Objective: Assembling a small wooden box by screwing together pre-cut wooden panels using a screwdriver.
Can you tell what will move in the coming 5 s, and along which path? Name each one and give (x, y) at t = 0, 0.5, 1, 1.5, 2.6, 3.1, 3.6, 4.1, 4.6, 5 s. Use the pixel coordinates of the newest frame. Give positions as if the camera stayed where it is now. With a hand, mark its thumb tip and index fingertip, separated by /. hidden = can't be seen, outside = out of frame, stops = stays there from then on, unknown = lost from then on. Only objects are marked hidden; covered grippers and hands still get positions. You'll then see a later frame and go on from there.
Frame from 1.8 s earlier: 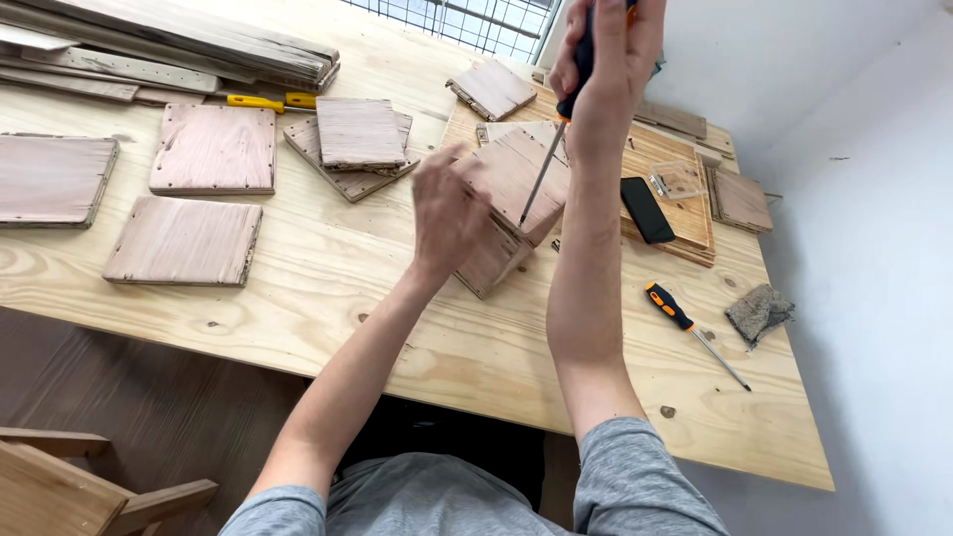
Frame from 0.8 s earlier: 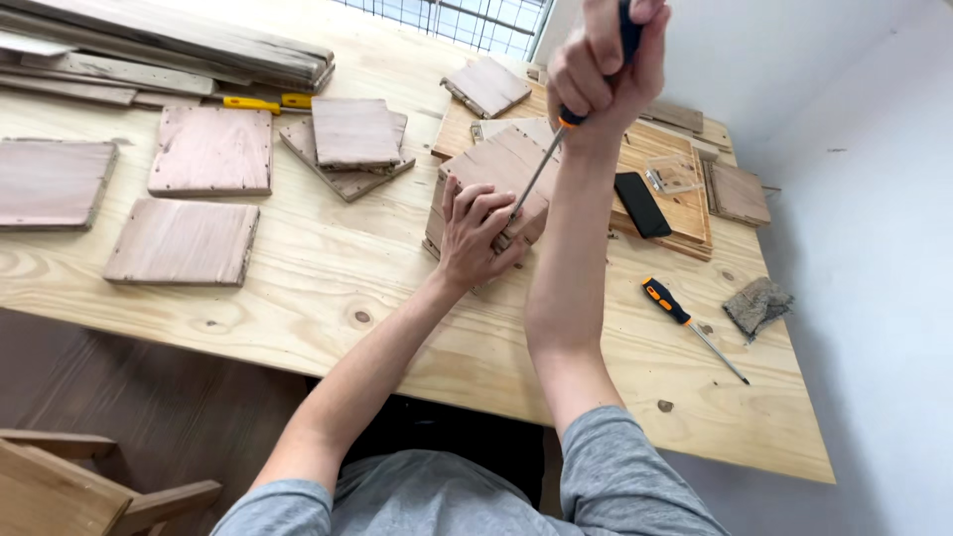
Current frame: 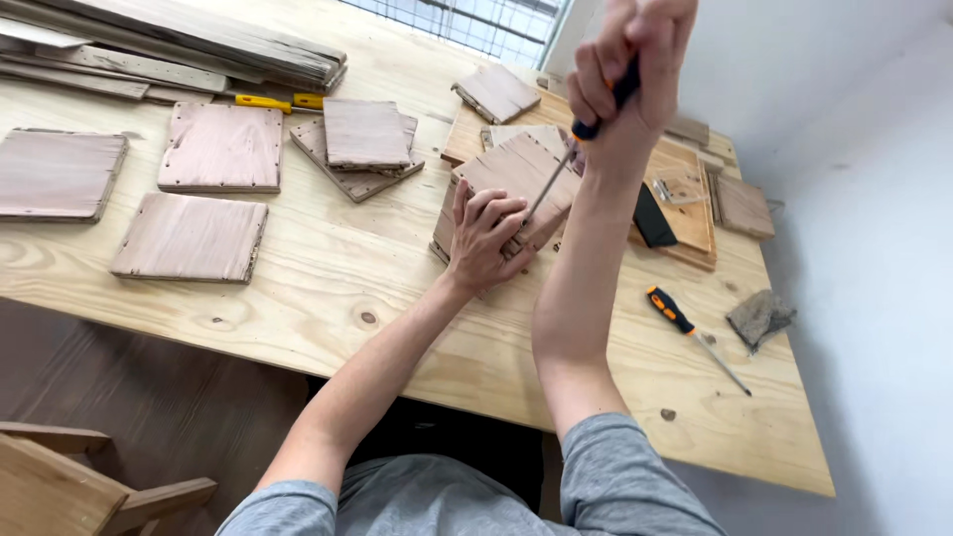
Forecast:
navy and orange screwdriver: (578, 140) (583, 145) (582, 122) (586, 124) (579, 128) (565, 128) (585, 138) (555, 125) (567, 126) (559, 128)
right hand: (652, 22)/(635, 40) (678, 35)/(654, 45) outside outside/(638, 3) outside/(613, 4) outside (679, 21)/(662, 37) outside/(571, 7) outside (625, 1)/(603, 17)

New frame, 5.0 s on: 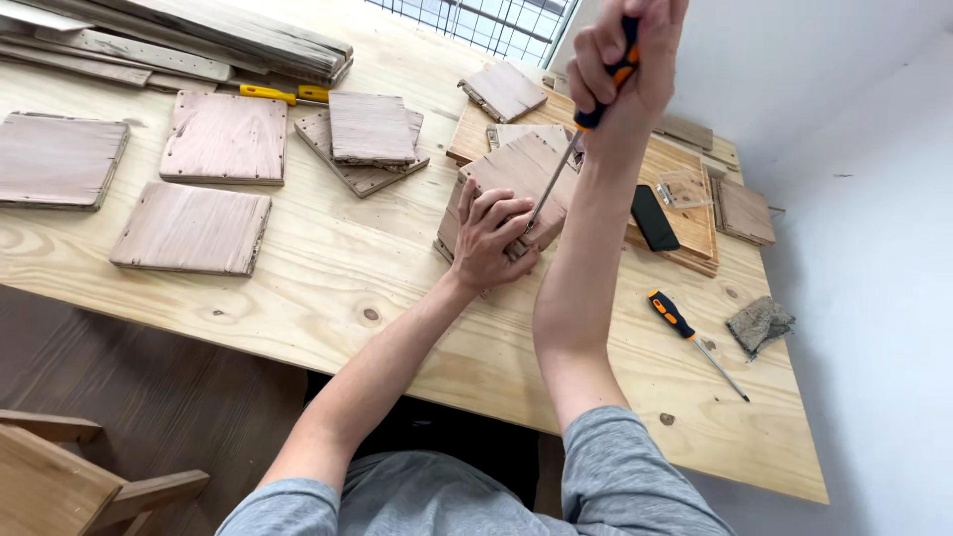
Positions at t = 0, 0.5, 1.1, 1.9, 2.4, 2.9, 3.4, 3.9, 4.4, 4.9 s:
navy and orange screwdriver: (581, 130) (591, 140) (572, 143) (588, 141) (597, 129) (598, 127) (593, 128) (593, 133) (593, 139) (601, 133)
right hand: (655, 5)/(631, 21) (651, 31)/(667, 42) (601, 67)/(624, 43) (654, 23)/(620, 45) outside/(664, 28) outside/(675, 26) outside (672, 8)/(640, 21) outside/(633, 16) (686, 14)/(670, 31)

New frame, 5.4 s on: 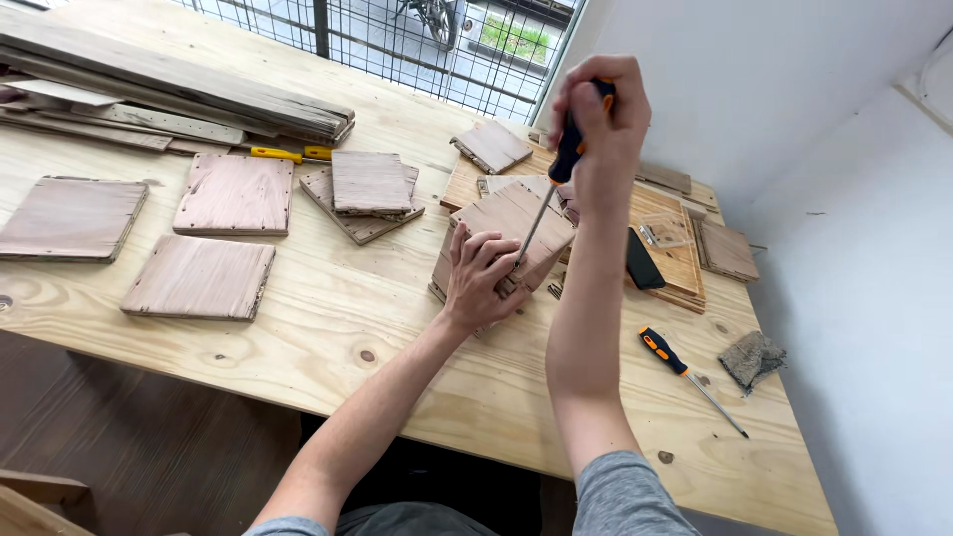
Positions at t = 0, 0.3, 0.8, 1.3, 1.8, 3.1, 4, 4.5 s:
right hand: (579, 80)/(574, 83) (577, 75)/(568, 87) (557, 69)/(551, 74) (586, 61)/(572, 77) (573, 65)/(565, 80) (622, 78)/(595, 91) (583, 50)/(567, 86) (594, 71)/(578, 111)

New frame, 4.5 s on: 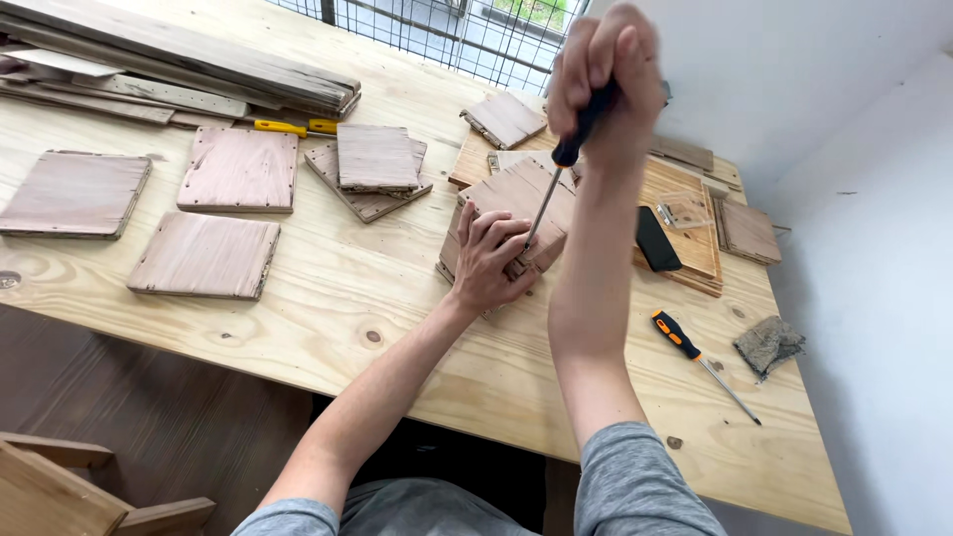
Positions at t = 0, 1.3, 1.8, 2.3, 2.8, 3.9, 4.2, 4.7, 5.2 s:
navy and orange screwdriver: (561, 165) (573, 165) (555, 153) (581, 158) (572, 150) (578, 153) (593, 159) (575, 145) (568, 155)
right hand: (621, 28)/(601, 75) (652, 43)/(627, 76) (610, 26)/(602, 61) (662, 51)/(651, 71) (608, 20)/(596, 44) (622, 32)/(616, 25) (678, 66)/(664, 63) (601, 22)/(598, 27) (613, 50)/(601, 43)

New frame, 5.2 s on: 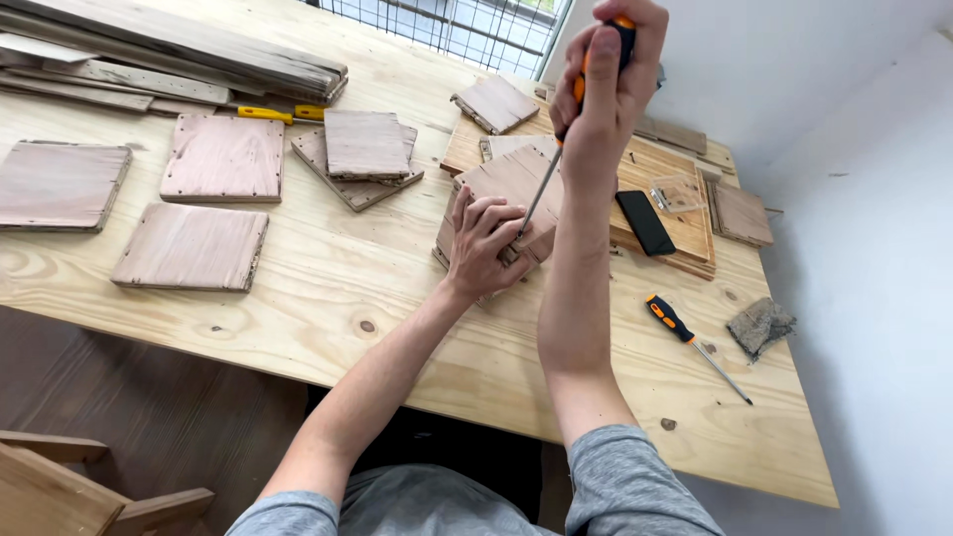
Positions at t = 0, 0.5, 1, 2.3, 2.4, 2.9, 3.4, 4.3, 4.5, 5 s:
small plywood box: (505, 214) (513, 220) (427, 205) (452, 204) stops
navy and orange screwdriver: (563, 143) (682, 237) (590, 318) (576, 305) stops
left hand: (534, 244)/(525, 228) (481, 186)/(456, 207) (497, 232)/(465, 216) (491, 264)/(483, 240) (492, 265)/(483, 240) (488, 270)/(479, 240) (496, 257)/(483, 242) (488, 267)/(482, 244) stops
right hand: (609, 32)/(596, 26) (788, 187)/(777, 192) (598, 352)/(609, 335) (554, 261)/(558, 261) (554, 265)/(557, 262) (513, 273)/(513, 259) (505, 268)/(510, 261) (501, 259)/(501, 254) stops

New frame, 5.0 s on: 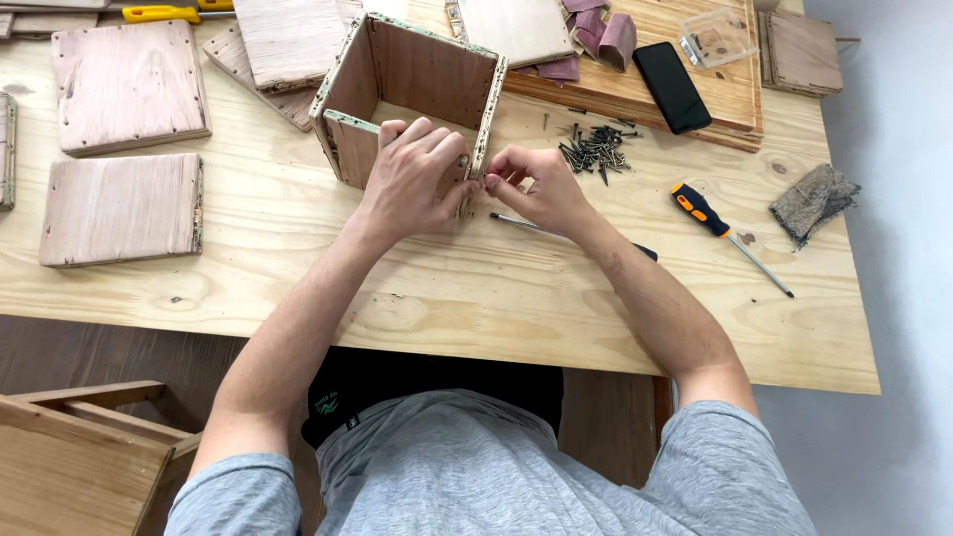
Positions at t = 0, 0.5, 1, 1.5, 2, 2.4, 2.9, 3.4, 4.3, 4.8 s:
navy and orange screwdriver: (575, 237) (575, 237) (575, 237) (575, 237) (595, 235) (613, 217) (609, 219) (605, 219) (603, 191) (602, 201)
right hand: (485, 177)/(487, 177) (486, 176)/(491, 179) (484, 176)/(484, 182) (481, 175)/(483, 181) (616, 252)/(617, 232) (624, 232)/(619, 208) (620, 232)/(618, 209) (615, 235)/(612, 210) (622, 208)/(625, 177) (625, 230)/(629, 200)

